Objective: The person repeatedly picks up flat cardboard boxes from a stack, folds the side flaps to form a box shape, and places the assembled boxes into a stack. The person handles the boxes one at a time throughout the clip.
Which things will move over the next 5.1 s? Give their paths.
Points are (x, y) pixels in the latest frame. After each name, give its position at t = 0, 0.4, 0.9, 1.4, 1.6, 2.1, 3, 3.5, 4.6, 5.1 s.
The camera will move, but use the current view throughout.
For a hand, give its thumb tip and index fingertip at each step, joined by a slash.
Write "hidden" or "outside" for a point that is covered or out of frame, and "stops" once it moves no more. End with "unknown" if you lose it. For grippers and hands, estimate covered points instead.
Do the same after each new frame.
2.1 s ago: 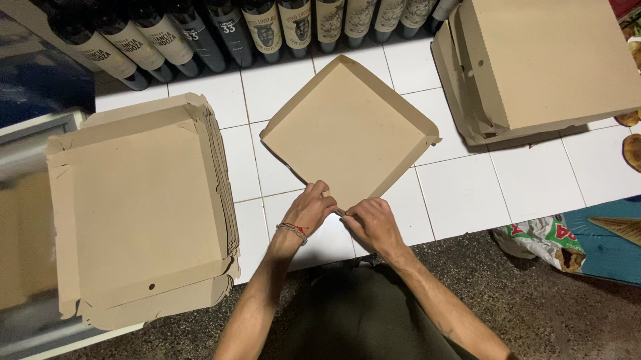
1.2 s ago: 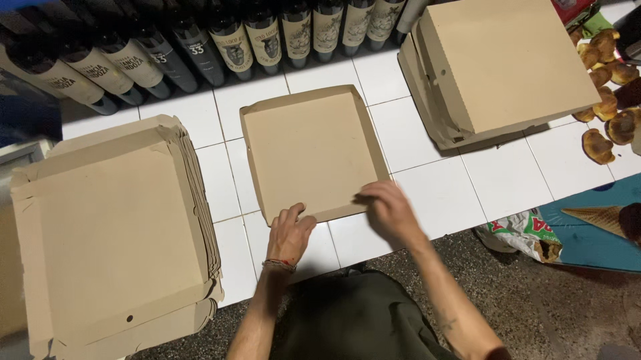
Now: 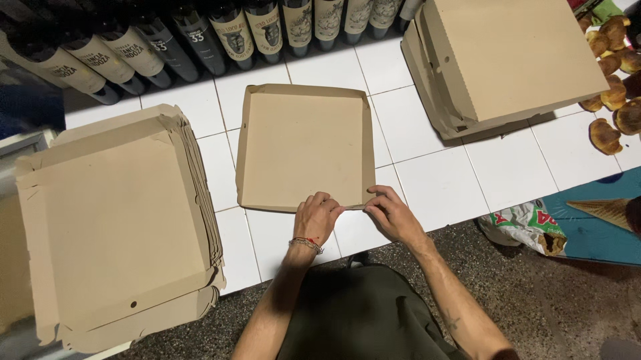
brown cardboard pizza box base: (306, 148) (302, 151) (299, 151) (301, 153) (300, 155) (310, 169) (263, 192) (263, 192) hidden hidden
brown cardboard pizza box lid: (116, 226) (116, 226) (116, 226) (116, 226) (116, 226) (116, 226) (108, 228) (129, 238) (316, 166) (316, 165)
left hand: (343, 209)/(336, 210) (343, 209)/(336, 212) (343, 209)/(337, 211) (339, 217)/(334, 212) (323, 225)/(320, 220) (240, 253)/(236, 251) (185, 279)/(185, 282) (219, 293)/(211, 291) (248, 252)/(259, 232) (258, 251)/(264, 238)
right hand: (368, 209)/(366, 207) (364, 209)/(364, 207) (358, 210)/(358, 206) (355, 218)/(355, 202) (356, 217)/(353, 211) (377, 217)/(371, 210) (233, 277)/(233, 272) (202, 262)/(205, 255) (390, 194)/(388, 182) (363, 190)/(379, 167)

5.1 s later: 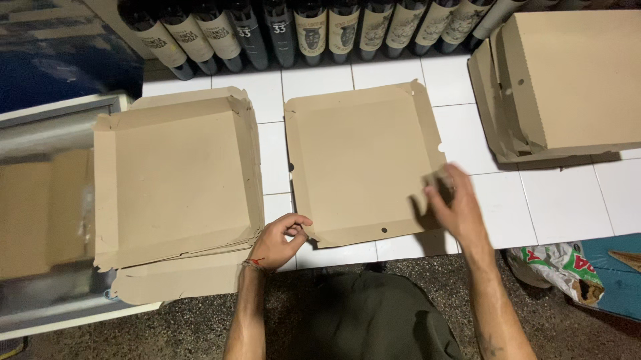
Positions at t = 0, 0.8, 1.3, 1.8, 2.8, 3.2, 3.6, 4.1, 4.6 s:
brown cardboard pizza box lid: (365, 165) (369, 156) (370, 156) (373, 154) (375, 153) (371, 150) (365, 145) (364, 144) (374, 137)
left hand: (301, 237)/(309, 225) (305, 237)/(312, 233) (312, 232)/(316, 227) (321, 225)/(318, 224) (322, 222)/(320, 217) (330, 220)/(333, 209) (336, 215)/(348, 199) (417, 219)/(418, 214) (441, 202)/(438, 203)
right hand: (417, 195)/(435, 175) (338, 225)/(337, 226) (342, 224)/(339, 224) (343, 227)/(342, 221) (345, 222)/(342, 219) (344, 220)/(340, 212) (446, 213)/(432, 201) (450, 204)/(440, 197) (450, 193)/(448, 192)

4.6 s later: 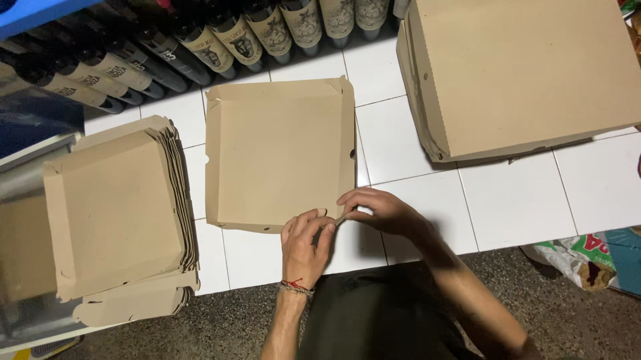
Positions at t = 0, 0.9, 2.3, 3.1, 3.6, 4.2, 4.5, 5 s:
brown cardboard pizza box lid: (280, 155) (278, 149) (276, 143) (276, 150) (290, 179) (282, 223) (282, 219) (276, 220)
left hand: (334, 227)/(334, 227) (333, 219)/(328, 221) (328, 223)/(316, 233) (227, 205)/(210, 200) (241, 227)/(234, 225) (209, 199)/(205, 191) (217, 193)/(211, 177) (217, 187)/(218, 179)
right hand: (346, 215)/(346, 213) (347, 197)/(335, 194) (329, 202)/(323, 197) (335, 190)/(350, 158) (358, 209)/(364, 188) (308, 188)/(322, 161) (227, 180)/(225, 156) (205, 161)/(206, 161)

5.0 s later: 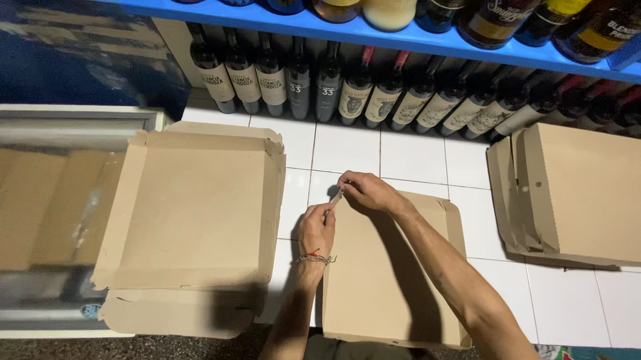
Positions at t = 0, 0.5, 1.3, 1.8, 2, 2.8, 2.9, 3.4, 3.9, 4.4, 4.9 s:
brown cardboard pizza box lid: (395, 262) (397, 265) (399, 267) (396, 265) (395, 269) (389, 266) (390, 264) (402, 264) (413, 265) (413, 265) (403, 267)
left hand: (332, 213)/(334, 206) (339, 210)/(342, 208) (341, 210)/(334, 209) (335, 211)/(331, 204) (333, 211)/(331, 203) (415, 208)/(420, 197) (415, 206)/(419, 200) (433, 205)/(438, 204) (456, 202)/(464, 205) (458, 203)/(464, 203) (448, 200)/(449, 199)
right hand: (342, 187)/(339, 187) (346, 189)/(345, 189) (350, 205)/(344, 203) (414, 203)/(410, 188) (465, 218)/(473, 199) (450, 224)/(455, 213) (452, 224)/(458, 213) (470, 210)/(471, 200) (487, 210)/(486, 207) (486, 207)/(485, 205) (472, 208)/(470, 202)

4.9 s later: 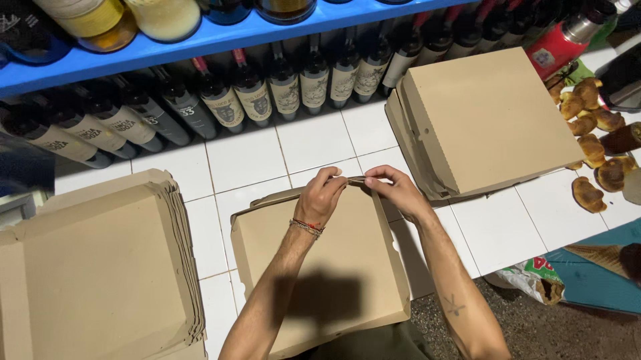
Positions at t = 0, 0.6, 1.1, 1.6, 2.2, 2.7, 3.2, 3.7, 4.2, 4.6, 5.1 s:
brown cardboard pizza box lid: (320, 267) (319, 270) (315, 246) (324, 255) (326, 274) (325, 246) (325, 259) (325, 271) (319, 243) (320, 240) (317, 236)
left hand: (344, 183)/(344, 182) (247, 262)/(235, 260) (239, 272)/(234, 267) (235, 274)/(237, 260) (258, 278)/(249, 274) (264, 241)/(250, 245) (260, 258)/(249, 265) (262, 286)/(253, 290) (264, 298)/(255, 299) (269, 299)/(262, 305) (269, 296)/(262, 303)
right hand: (367, 184)/(367, 176) (381, 245)/(382, 246) (395, 225)/(392, 222) (401, 236)/(399, 222) (381, 252)/(389, 234) (380, 218)/(386, 213) (382, 232)/(387, 227) (383, 256)/(394, 257) (389, 255)/(392, 257) (385, 266)/(393, 275) (384, 272)/(392, 280)

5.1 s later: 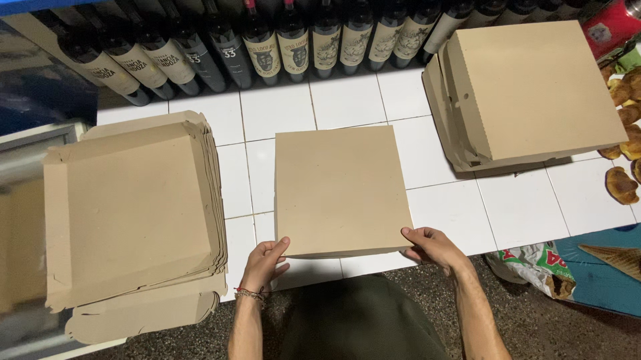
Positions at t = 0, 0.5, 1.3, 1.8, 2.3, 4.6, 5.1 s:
brown cardboard pizza box lid: (340, 189) (340, 181) (337, 181) (340, 181) (336, 207) (578, 85) (567, 82)
left hand: (289, 238)/(280, 247) (290, 238)/(279, 243) (293, 240)/(280, 243) (292, 217)/(279, 202) (280, 217)/(274, 231) unknown
right hand: (403, 229)/(409, 239) (407, 228)/(409, 229) (406, 227)/(408, 228) (397, 203)/(407, 188) (392, 200)/(403, 204) (565, 149)/(548, 163) (457, 197)/(465, 222)

